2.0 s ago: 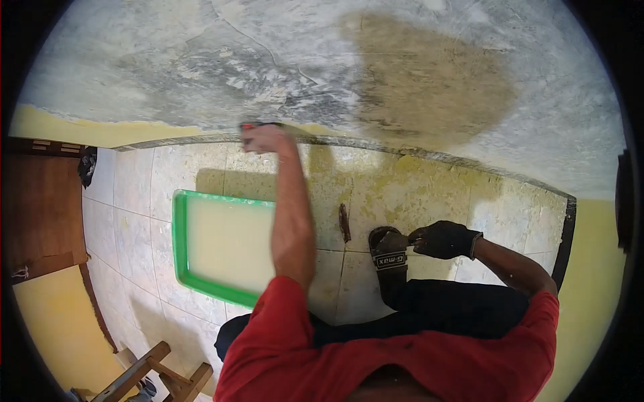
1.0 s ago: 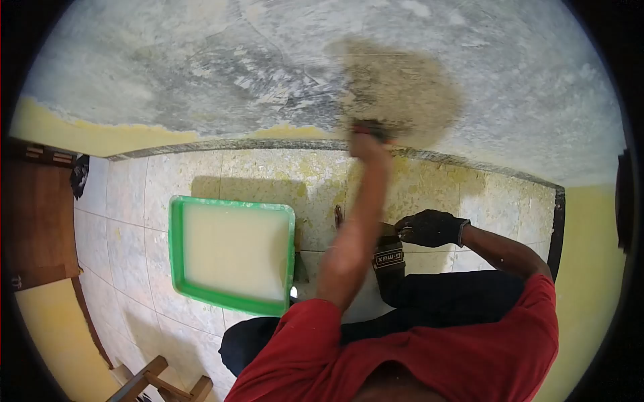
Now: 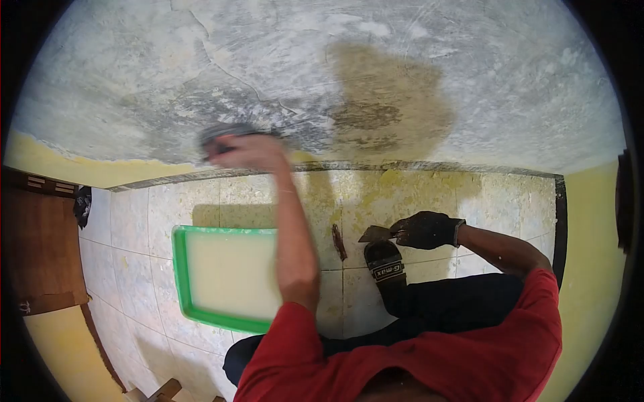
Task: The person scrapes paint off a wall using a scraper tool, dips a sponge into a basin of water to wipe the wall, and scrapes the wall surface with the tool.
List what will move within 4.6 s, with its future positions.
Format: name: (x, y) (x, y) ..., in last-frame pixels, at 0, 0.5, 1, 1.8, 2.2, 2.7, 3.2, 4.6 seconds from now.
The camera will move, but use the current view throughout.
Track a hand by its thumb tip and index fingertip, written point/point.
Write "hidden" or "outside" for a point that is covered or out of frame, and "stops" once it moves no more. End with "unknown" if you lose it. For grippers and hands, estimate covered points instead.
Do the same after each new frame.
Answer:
metal paint scraper: (382, 234) (376, 236) (313, 173) (307, 149) (298, 150) (302, 149) (293, 152) (315, 147)
gray and orange wiping cloth: (227, 136) (284, 164) (321, 213) (347, 200) (337, 196) (340, 195) (330, 195) (348, 202)
left hand: (231, 134)/(221, 138) (285, 162)/(273, 162) (292, 189)/(308, 192) (308, 155)/(337, 149) (305, 154)/(335, 152) (308, 154)/(339, 145) (300, 154)/(331, 148) (320, 153)/(343, 155)
right hand: (400, 242)/(395, 234) (397, 243)/(392, 234) (340, 201)/(337, 196) (342, 197)/(327, 173) (340, 191)/(329, 174) (341, 188)/(330, 173) (334, 189)/(324, 174) (341, 196)/(329, 177)

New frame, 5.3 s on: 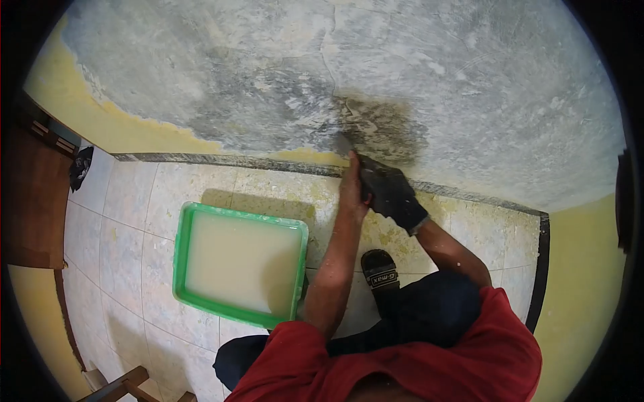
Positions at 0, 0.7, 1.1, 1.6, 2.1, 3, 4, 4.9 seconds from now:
metal paint scraper: (348, 147) (349, 145) (384, 151) (375, 149) (379, 152) (349, 139) (334, 133) (324, 129)
gray and orange wiping cloth: (366, 194) (366, 193) (395, 203) (391, 197) (397, 206) (390, 196) (376, 188) (369, 185)
left hand: (351, 155)/(371, 157) (351, 150)/(369, 156) (384, 156)/(396, 166) (382, 154)/(397, 164) (382, 158)/(396, 168) (352, 142)/(377, 138) (336, 134)/(368, 133) (330, 131)/(362, 133)
right hand: (365, 186)/(363, 175) (367, 189)/(362, 168) (398, 199)/(393, 182) (392, 197)/(389, 178) (399, 184)/(389, 178) (385, 201)/(385, 188) (363, 182)/(360, 166) (356, 176)/(349, 158)

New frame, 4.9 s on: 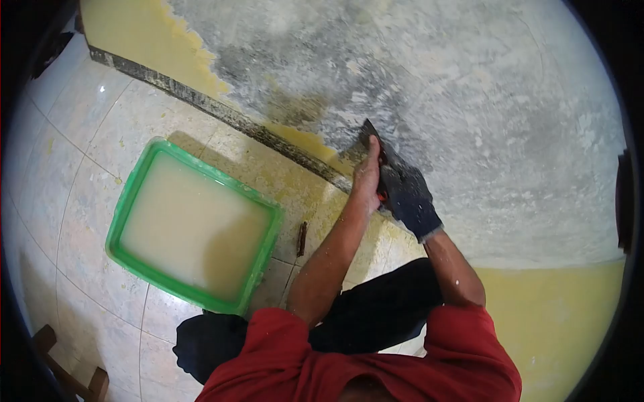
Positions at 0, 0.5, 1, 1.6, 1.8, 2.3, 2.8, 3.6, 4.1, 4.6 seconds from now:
metal paint scraper: (370, 134) (370, 135) (367, 137) (365, 138) (352, 135) (359, 140) (358, 138) (362, 137) (359, 151) (352, 151)
gray and orange wiping cloth: (383, 197) (385, 201) (385, 202) (385, 205) (372, 197) (379, 201) (379, 203) (383, 199) (383, 205) (359, 187)
left hand: (374, 138)/(392, 152) (366, 135)/(385, 149) (367, 139)/(389, 153) (366, 140)/(383, 154) (358, 138)/(381, 150) (359, 141)/(382, 154) (358, 139)/(378, 157) (362, 138)/(384, 157) (352, 149)/(379, 157) (333, 162)/(368, 157)
right hand: (385, 187)/(385, 169) (378, 187)/(378, 173) (381, 180)/(378, 170) (377, 168)/(371, 164) (371, 176)/(371, 166) (374, 174)/(371, 163) (367, 181)/(366, 178) (379, 167)/(374, 170) (375, 187)/(375, 188) (374, 181)/(376, 198)

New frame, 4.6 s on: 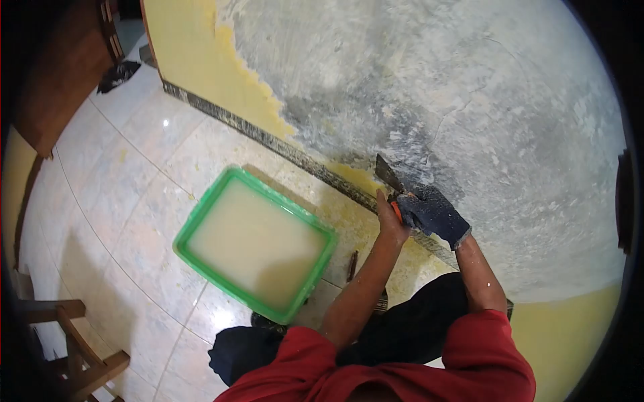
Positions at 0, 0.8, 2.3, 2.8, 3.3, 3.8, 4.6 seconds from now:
metal paint scraper: (388, 175) (364, 177) (344, 208) (347, 201) (381, 183) (401, 169) (402, 166)
gray and orange wiping cloth: (399, 210) (392, 211) (375, 230) (379, 228) (391, 223) (409, 211) (412, 207)
left hand: (377, 189)/(407, 185) (391, 194)/(407, 192) (363, 203)/(384, 200) (367, 202)/(384, 202) (373, 197)/(396, 196) (403, 172)/(420, 180) (397, 164)/(417, 173)
right hand: (405, 197)/(409, 212) (391, 210)/(384, 190) (367, 229)/(367, 223) (374, 228)/(369, 218) (398, 207)/(396, 214) (415, 201)/(410, 198) (410, 199)/(411, 195)

